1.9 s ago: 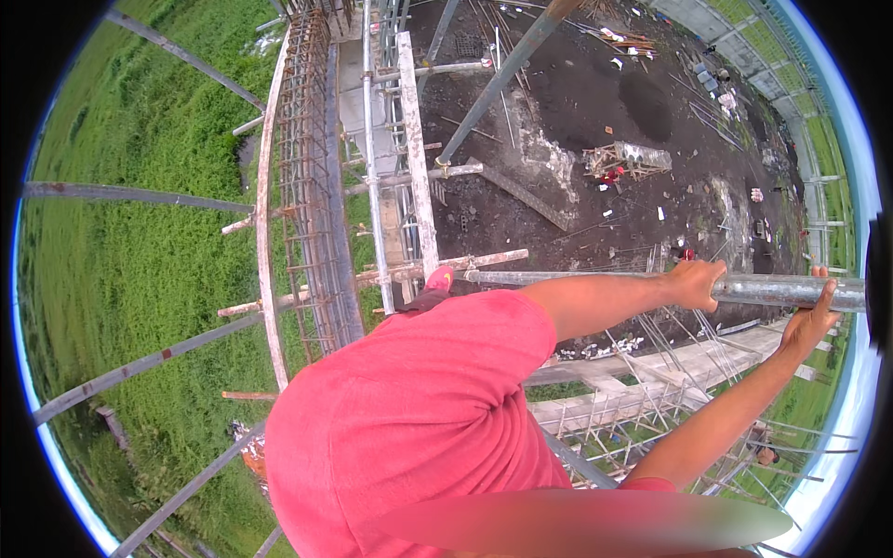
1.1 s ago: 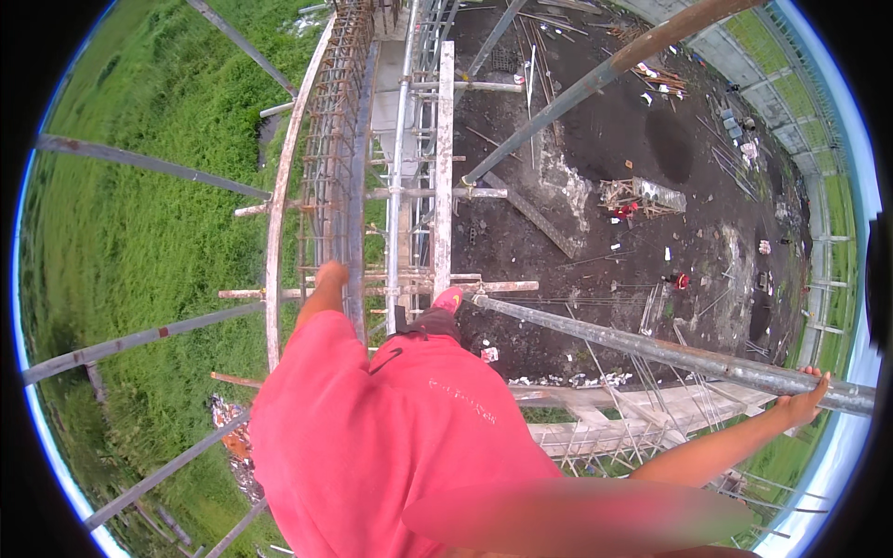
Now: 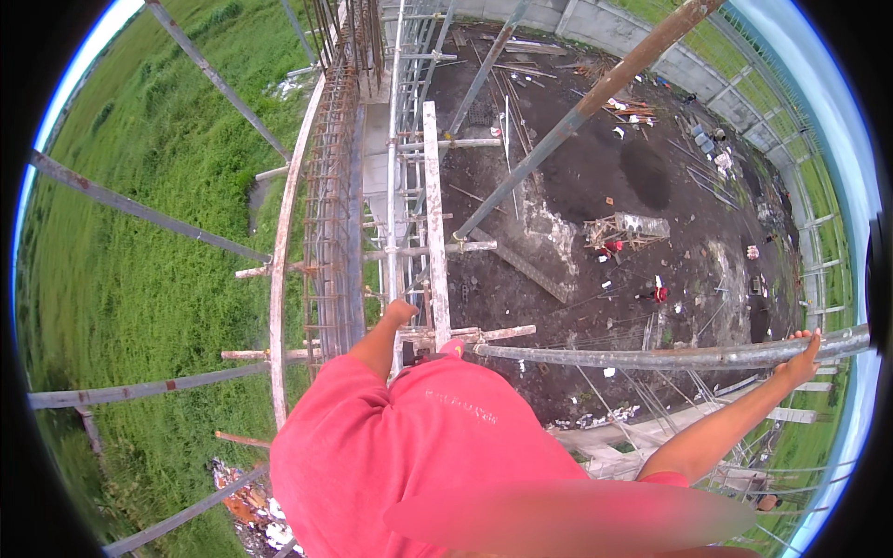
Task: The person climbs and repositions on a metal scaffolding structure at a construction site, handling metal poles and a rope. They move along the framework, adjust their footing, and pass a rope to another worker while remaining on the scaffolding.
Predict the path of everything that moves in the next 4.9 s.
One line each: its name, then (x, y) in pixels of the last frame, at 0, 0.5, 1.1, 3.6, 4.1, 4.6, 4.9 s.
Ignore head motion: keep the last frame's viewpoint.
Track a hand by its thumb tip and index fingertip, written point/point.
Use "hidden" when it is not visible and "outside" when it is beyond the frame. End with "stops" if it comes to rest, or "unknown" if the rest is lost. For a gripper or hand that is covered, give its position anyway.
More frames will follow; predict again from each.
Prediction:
left hand: (414, 314)/(411, 315) (415, 325)/(405, 331) (429, 308)/(424, 309) (747, 377)/(744, 337) (397, 321)/(388, 319) (309, 363)/(309, 368) (359, 342)/(355, 348)

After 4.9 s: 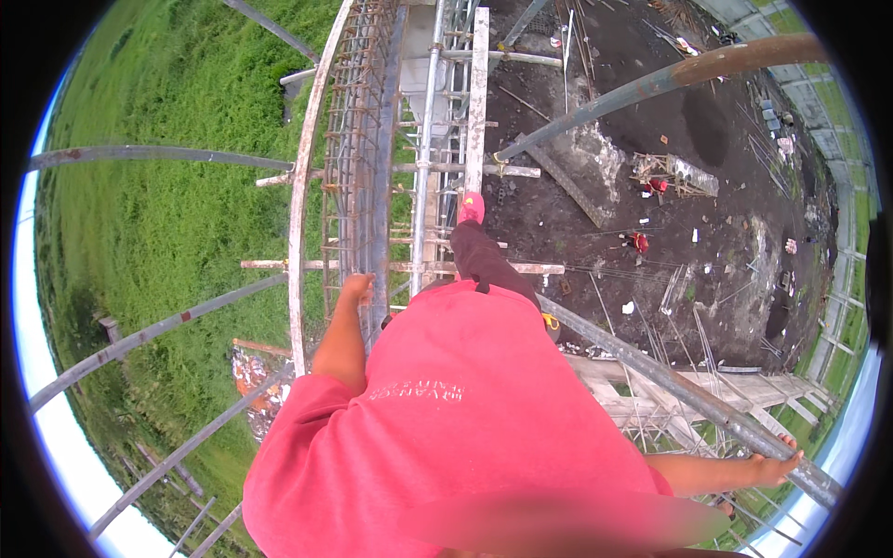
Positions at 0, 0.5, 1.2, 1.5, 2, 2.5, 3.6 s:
left hand: (374, 275)/(371, 279) (688, 109)/(671, 55) (711, 99)/(705, 74) (713, 105)/(706, 77) (453, 59)/(442, 59) (295, 172)/(293, 182) (231, 17)/(214, 38)
right hand: (801, 450)/(796, 446) (787, 474)/(785, 467) (812, 393)/(806, 418) (794, 81)/(810, 100) (797, 81)/(798, 89) (808, 99)/(804, 106) (806, 118)/(805, 136)

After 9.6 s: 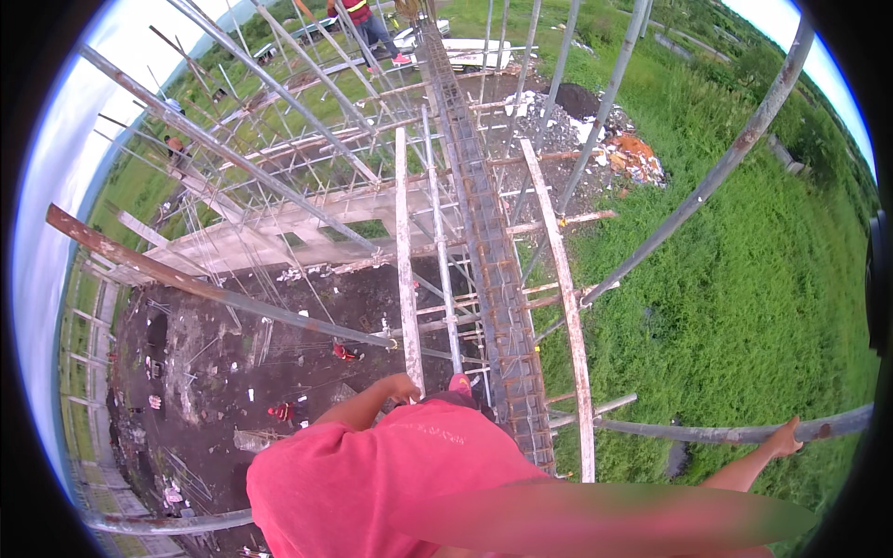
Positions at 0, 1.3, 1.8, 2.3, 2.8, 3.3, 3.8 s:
left hand: (413, 400)/(419, 397) (399, 405)/(409, 400) (404, 400)/(404, 401) (402, 397)/(402, 400) (432, 399)/(415, 398) (409, 408)/(394, 407) (385, 361)/(379, 368)
right hand: (799, 415)/(801, 445) (800, 415)/(800, 447) (800, 415)/(800, 448) (799, 417)/(799, 450) (802, 423)/(800, 448) (802, 440)/(800, 456) (808, 436)/(806, 457)

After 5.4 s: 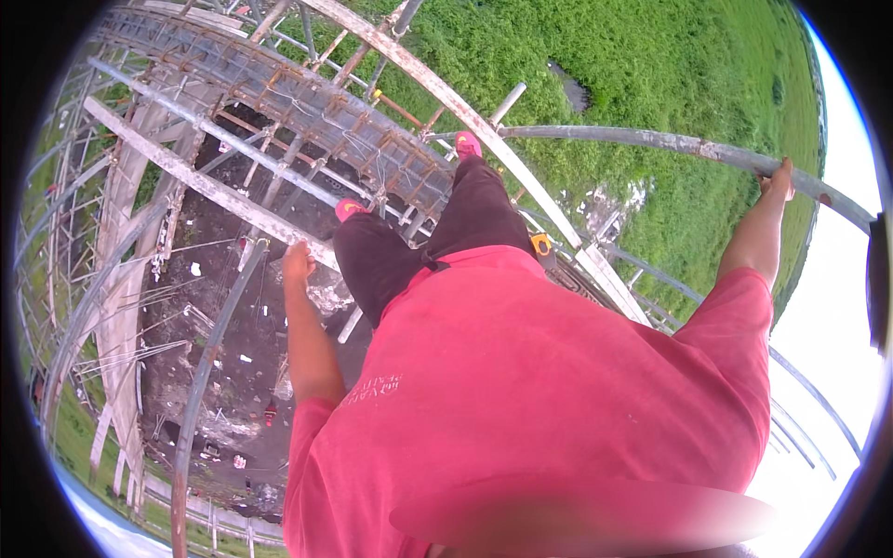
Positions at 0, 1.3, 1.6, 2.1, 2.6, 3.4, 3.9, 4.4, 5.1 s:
long rusty white rectangular metal bar: (405, 60) (405, 60) (405, 60) (405, 60) (405, 60) (388, 46) (383, 48) (375, 32) (357, 37)
left hand: (304, 240)/(307, 246) (351, 180)/(353, 193) (369, 184)/(373, 197) (360, 103)/(332, 109) (351, 117)/(327, 104) (348, 118)/(326, 105) (347, 117)/(325, 105) (353, 115)/(328, 105) (418, 74)/(429, 84)
right hand: (784, 155)/(787, 179) (776, 165)/(781, 184) (772, 158)/(785, 193) (707, 151)/(703, 151) (600, 149)/(613, 158) (460, 123)/(463, 108) (456, 126)/(460, 117) (470, 123)/(476, 114) (464, 123)/(477, 108)

